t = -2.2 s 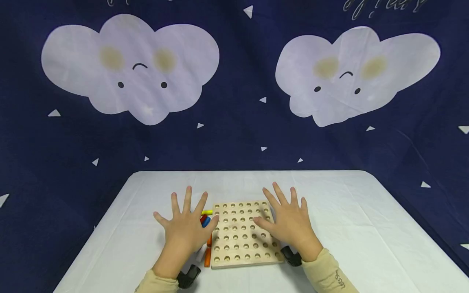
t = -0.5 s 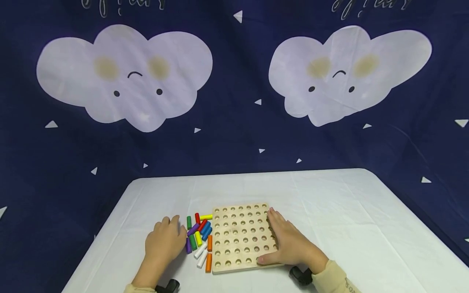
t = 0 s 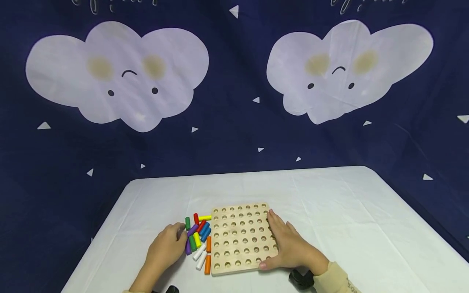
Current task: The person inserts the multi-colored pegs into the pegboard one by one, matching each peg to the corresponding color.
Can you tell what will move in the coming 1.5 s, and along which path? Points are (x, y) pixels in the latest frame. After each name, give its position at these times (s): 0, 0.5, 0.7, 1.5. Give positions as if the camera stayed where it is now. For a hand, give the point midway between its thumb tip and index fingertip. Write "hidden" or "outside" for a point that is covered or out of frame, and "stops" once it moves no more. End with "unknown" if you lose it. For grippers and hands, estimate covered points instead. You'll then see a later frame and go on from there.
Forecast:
purple peg: (188, 247) (188, 247) (188, 247) (185, 236)

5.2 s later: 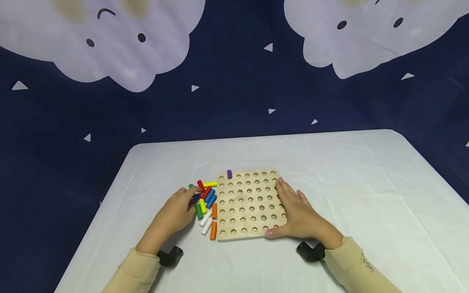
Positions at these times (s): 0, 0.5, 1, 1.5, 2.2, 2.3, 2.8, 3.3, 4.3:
purple peg: (195, 199) (198, 182) (215, 175) (219, 174) stops
green peg: (191, 186) (191, 186) (191, 186) (191, 186) (191, 186) (191, 186) (193, 188) (194, 185) (227, 177)
left hand: (199, 199) (201, 183) (217, 175) (223, 175) (195, 181) (195, 183) (195, 189) (197, 184) (230, 180)

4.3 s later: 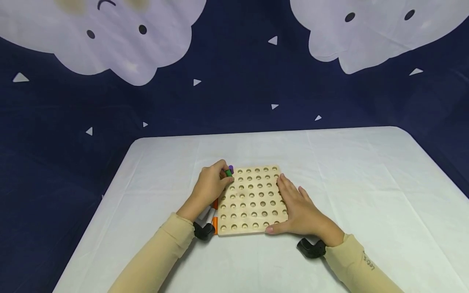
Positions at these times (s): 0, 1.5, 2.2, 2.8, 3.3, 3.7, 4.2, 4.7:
green peg: hidden (196, 204) (206, 185) (220, 173) (222, 177) stops
left hand: (232, 177) (200, 206) (208, 186) (223, 175) (225, 179) (206, 174) stops

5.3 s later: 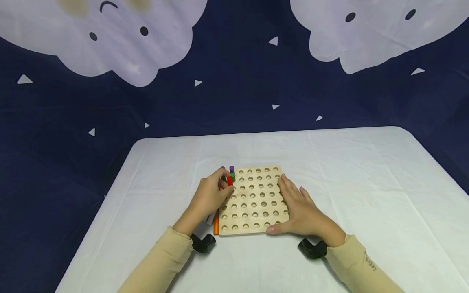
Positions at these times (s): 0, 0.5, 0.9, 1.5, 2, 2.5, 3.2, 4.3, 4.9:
red peg: (208, 186) (208, 186) (208, 186) (208, 186) (207, 184) (210, 178) (222, 180) (223, 186) (223, 186)
left hand: (233, 183) (236, 184) (235, 188) (208, 186) (207, 186) (211, 179) (222, 183) (213, 176) (212, 174)

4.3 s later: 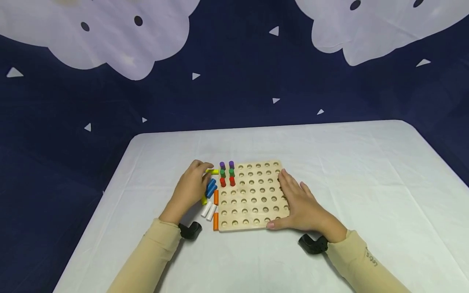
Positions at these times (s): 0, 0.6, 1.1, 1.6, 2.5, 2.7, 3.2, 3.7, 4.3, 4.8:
yellow peg: (214, 172) (211, 168) (214, 174) (229, 186) (232, 185) (233, 189) stops
yellow peg: (204, 201) (204, 201) (204, 201) (204, 201) (204, 201) (204, 201) (204, 201) (205, 195) (218, 186) (221, 190)
left hand: (213, 172) (212, 170) (216, 174) (232, 189) (234, 190) (235, 193) (203, 185) (208, 196) (222, 188) (225, 194)

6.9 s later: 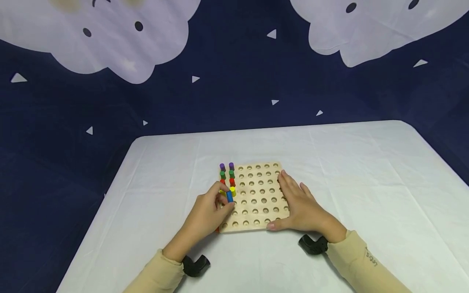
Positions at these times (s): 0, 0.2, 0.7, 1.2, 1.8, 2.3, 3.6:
blue peg: (214, 189) (214, 189) (214, 189) (214, 189) (214, 187) (210, 187) (220, 199)
left hand: (233, 199) (234, 200) (236, 204) (226, 196) (216, 186) (213, 188) (224, 203)

